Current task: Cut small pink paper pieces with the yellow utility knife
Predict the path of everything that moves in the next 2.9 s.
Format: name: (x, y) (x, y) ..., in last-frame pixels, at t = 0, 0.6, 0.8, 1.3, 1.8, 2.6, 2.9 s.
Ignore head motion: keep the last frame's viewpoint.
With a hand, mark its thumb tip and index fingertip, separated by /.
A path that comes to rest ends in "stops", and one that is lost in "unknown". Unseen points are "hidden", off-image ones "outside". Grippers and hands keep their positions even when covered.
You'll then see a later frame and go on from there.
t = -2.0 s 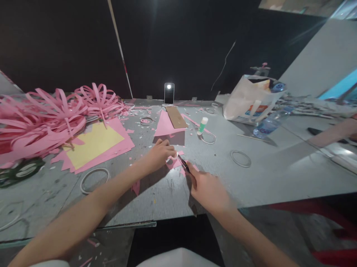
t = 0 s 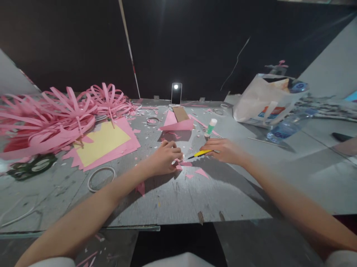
yellow and black utility knife: (202, 154) (204, 151) (208, 150) (206, 151) (207, 152) (196, 142) (192, 139)
right hand: (205, 151)/(198, 154) (209, 148)/(203, 152) (213, 148)/(208, 151) (209, 148)/(203, 150) (206, 152)/(209, 153) unknown

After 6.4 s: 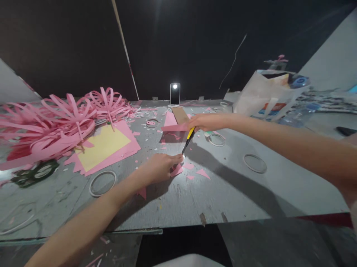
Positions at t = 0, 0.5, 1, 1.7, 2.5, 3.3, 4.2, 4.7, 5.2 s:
yellow and black utility knife: hidden (179, 134) (180, 150) (174, 148) (187, 141) (184, 152) (190, 150) (191, 142) (172, 141)
small pink paper piece: (177, 170) (177, 170) (177, 170) (177, 170) (177, 170) (177, 170) (175, 162) (174, 159) (172, 159)
left hand: (176, 168)/(184, 163) (176, 167)/(184, 162) (169, 166)/(181, 165) (168, 166)/(179, 166) (167, 163)/(183, 161) (166, 162)/(182, 163) (177, 172)/(185, 164) (180, 175)/(185, 162) (181, 171)/(184, 159)

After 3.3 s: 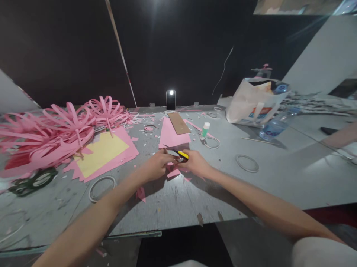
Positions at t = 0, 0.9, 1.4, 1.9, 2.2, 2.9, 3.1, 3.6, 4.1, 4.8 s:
yellow and black utility knife: (180, 155) (186, 153) (186, 145) (169, 145) (161, 132) (166, 132) (170, 131) (187, 129) (182, 155) (187, 155)
small pink paper piece: (173, 171) (172, 166) (171, 163) stops
left hand: (164, 165)/(179, 165) (174, 175)/(182, 166) (178, 178)/(182, 165) (178, 173)/(181, 162) (180, 174)/(182, 163) stops
right hand: (177, 165)/(178, 162) (182, 162)/(184, 156) (192, 141)/(190, 146) (163, 148)/(169, 144) (159, 151)/(165, 149) (164, 147)/(169, 148) (166, 146)/(172, 147) (176, 151)/(180, 149) (184, 154)/(188, 151) (189, 154)/(195, 153)

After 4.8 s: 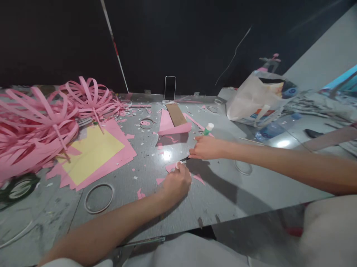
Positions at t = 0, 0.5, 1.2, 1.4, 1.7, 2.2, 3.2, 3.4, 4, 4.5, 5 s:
yellow and black utility knife: (188, 157) (198, 150) (180, 159) (182, 160) (184, 161) stops
small pink paper piece: (171, 168) (172, 169) (172, 169) (176, 172) (181, 171) (181, 170) (169, 154) (167, 161) (180, 171) (138, 160) (92, 149)
small round white cap: (179, 165) (181, 164) (167, 158) hidden hidden hidden hidden (164, 159) hidden hidden hidden
left hand: (183, 176)/(183, 167) (180, 173)/(181, 173) (163, 160)/(170, 161) (172, 165)/(174, 166) (180, 174)/(179, 167) (183, 172)/(180, 166) (164, 155)/(167, 159) (159, 154)/(166, 149) (184, 172)/(180, 171) (170, 159)/(170, 163) (170, 162)/(178, 160)
right hand: (190, 156)/(196, 155) (192, 153)/(198, 156) (178, 167)/(183, 167) (179, 168)/(182, 167) (183, 165)/(178, 163) (183, 166)/(179, 163) (183, 166)/(179, 162) (183, 166)/(178, 162) (184, 166)/(182, 165) stops

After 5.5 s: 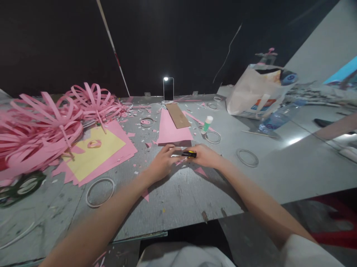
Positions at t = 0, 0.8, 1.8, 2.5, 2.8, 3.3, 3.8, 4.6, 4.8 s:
yellow and black utility knife: (187, 154) hidden (193, 178) (192, 176) (187, 177) (194, 176) (196, 171) (201, 172) (199, 170)

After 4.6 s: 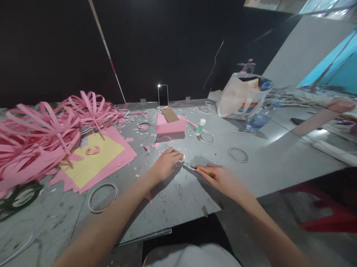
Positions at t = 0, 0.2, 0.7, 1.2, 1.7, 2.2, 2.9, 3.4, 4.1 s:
yellow and black utility knife: (199, 171) (197, 169) (198, 167) (198, 168) (199, 168) (199, 169) (199, 169) (198, 170) (199, 162)

